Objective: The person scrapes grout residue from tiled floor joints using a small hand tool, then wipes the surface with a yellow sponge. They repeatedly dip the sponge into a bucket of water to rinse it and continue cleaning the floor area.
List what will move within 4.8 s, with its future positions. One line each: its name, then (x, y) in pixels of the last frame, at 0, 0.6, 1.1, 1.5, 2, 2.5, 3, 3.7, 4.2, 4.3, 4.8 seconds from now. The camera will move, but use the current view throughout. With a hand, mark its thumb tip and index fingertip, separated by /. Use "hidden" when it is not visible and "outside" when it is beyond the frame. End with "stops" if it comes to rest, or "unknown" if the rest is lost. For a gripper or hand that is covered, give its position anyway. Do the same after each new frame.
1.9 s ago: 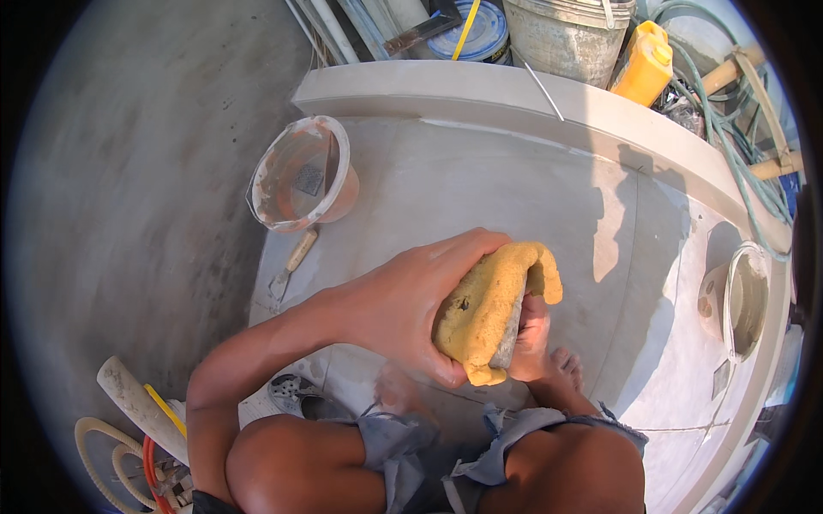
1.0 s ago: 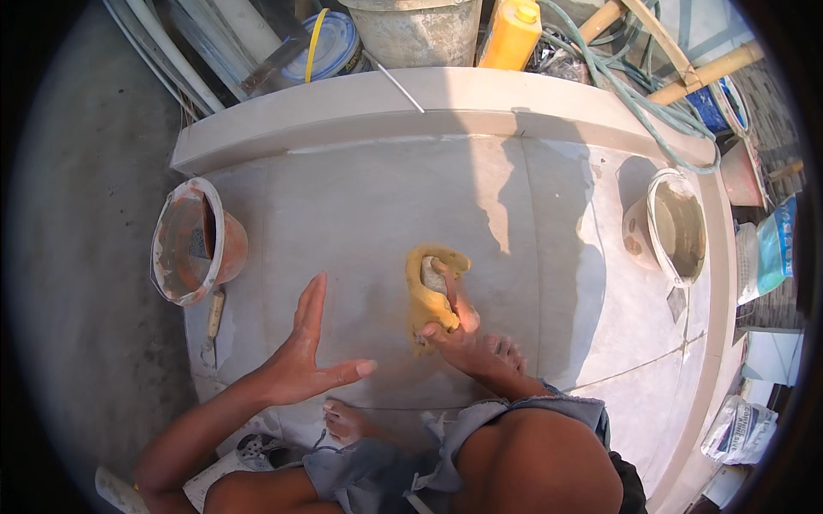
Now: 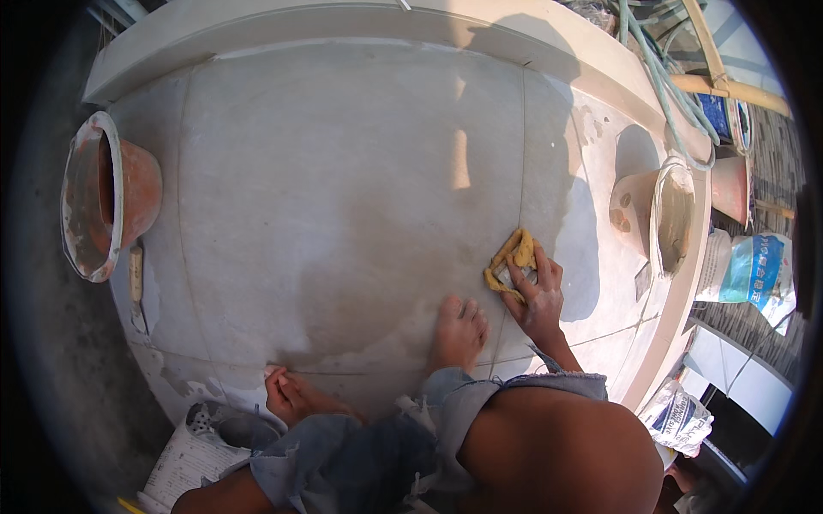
yellow sponge wrapped around a block: (513, 265) (474, 171) (508, 118) (300, 235) (311, 363) (291, 279) (439, 278) (443, 319) (575, 321) (617, 333) (620, 318)
left hand: (281, 381)/(280, 372) (275, 345)/(275, 334) (231, 366)/(235, 354) (242, 411)/(245, 399) (259, 429)/(263, 417) (262, 389)/(272, 378) (279, 353)/(294, 345) (303, 394)/(307, 379) (292, 387)/(299, 376) stops
right hand: (502, 290)/(506, 259) (459, 209)/(462, 177) (469, 150)/(481, 119) (313, 242)/(291, 226) (324, 363)/(302, 366) (310, 286)/(279, 272) (432, 304)/(436, 276) (459, 332)/(457, 315) (562, 335)/(579, 323) (585, 324)/(603, 317) (605, 306)/(619, 302)

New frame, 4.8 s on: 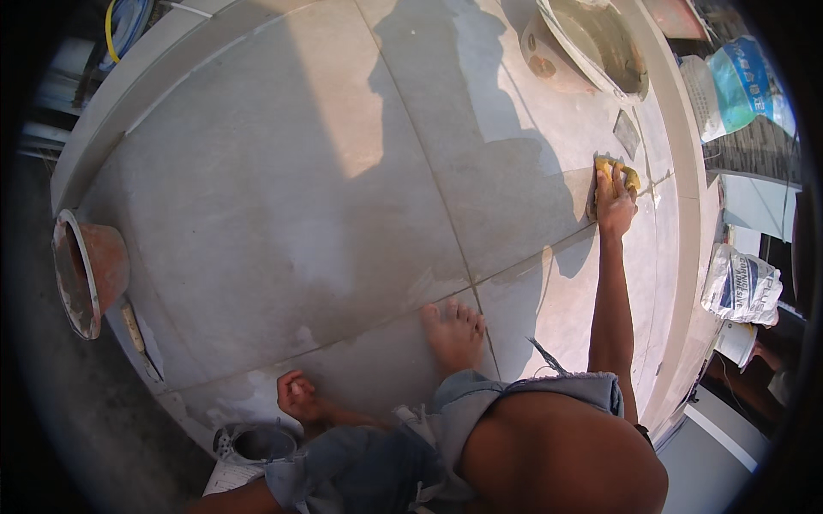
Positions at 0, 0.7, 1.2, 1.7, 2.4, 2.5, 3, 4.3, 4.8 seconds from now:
yellow sponge wrapped around a block: (613, 181) (431, 242) (491, 256) (553, 204) (616, 200) (642, 188) (520, 131) (408, 53) (440, 149)
left hand: (286, 385)/(294, 374) (285, 387)/(295, 379) (278, 384)/(289, 376) (271, 385)/(282, 376) (269, 393)/(282, 388) (275, 390)/(288, 384) (281, 392)/(294, 384) (288, 386)/(301, 377) (290, 388)/(302, 377)
right hand: (588, 175)/(604, 164) (452, 251)/(447, 220) (491, 278)/(496, 246) (536, 225)/(550, 198) (596, 211)/(610, 196) (626, 191)/(641, 185) (497, 167)/(506, 138) (410, 78)/(416, 50) (473, 116)/(512, 61)

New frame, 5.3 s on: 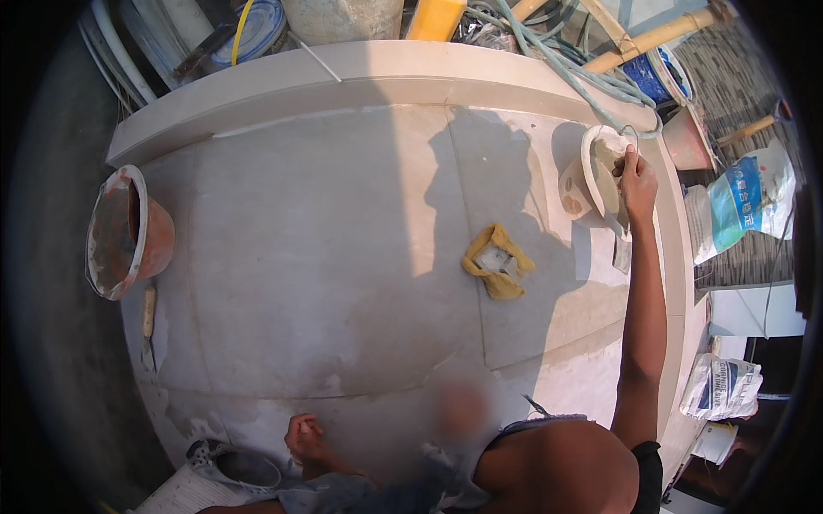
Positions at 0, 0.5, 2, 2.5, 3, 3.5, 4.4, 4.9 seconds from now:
yellow sponge wrapped around a block: (498, 262) (498, 262) (480, 248) (535, 353) (630, 375) (603, 318) (551, 292) (621, 233)
pale bucket of muddy water: (601, 177) (596, 165) (520, 134) stops
orange bucket holding tools: (129, 234) (129, 234) (123, 233) (158, 230) (258, 255) (335, 291) (324, 298) (457, 273)
left hand: (297, 423)/(311, 419) (301, 428)/(310, 423) (113, 267)/(127, 267) (116, 261)/(127, 260) (204, 314)/(213, 311) (264, 366)/(264, 344) (279, 417)/(290, 410) (411, 441)/(396, 435)
right hand: (625, 146)/(621, 166) (659, 112)/(666, 140) (465, 267)/(485, 221) (507, 369)/(543, 318) (636, 369)/(627, 353) (616, 311)/(596, 304) (535, 325)/(546, 276) (607, 242)/(625, 228)

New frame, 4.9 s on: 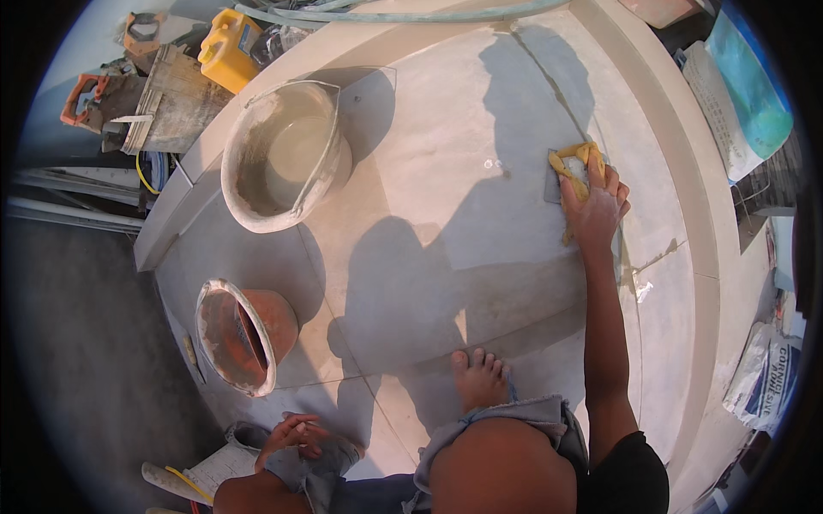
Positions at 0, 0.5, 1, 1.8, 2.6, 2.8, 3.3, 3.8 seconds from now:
yellow sponge wrapped around a block: (576, 168) (478, 292) (489, 271) (492, 220) (553, 285) (547, 290) (462, 293) (444, 278)
small flat square scraper: (558, 185) (513, 246) (464, 303) (464, 241) (475, 231) (449, 303) (433, 293) hidden
left hand: (304, 424)/(317, 417) (437, 362)/(439, 329) (470, 362)/(475, 325) (464, 335)/(462, 307) (474, 252)/(461, 248) (443, 322)/(440, 303) (462, 357)/(459, 322) (459, 352)/(457, 315)
right hand: (567, 182)/(595, 153) (488, 314)/(494, 271) (484, 290)/(500, 246) (481, 239)/(502, 196) (570, 280)/(555, 264) (552, 295)/(553, 267) (466, 317)/(463, 278) (448, 293)/(442, 255)

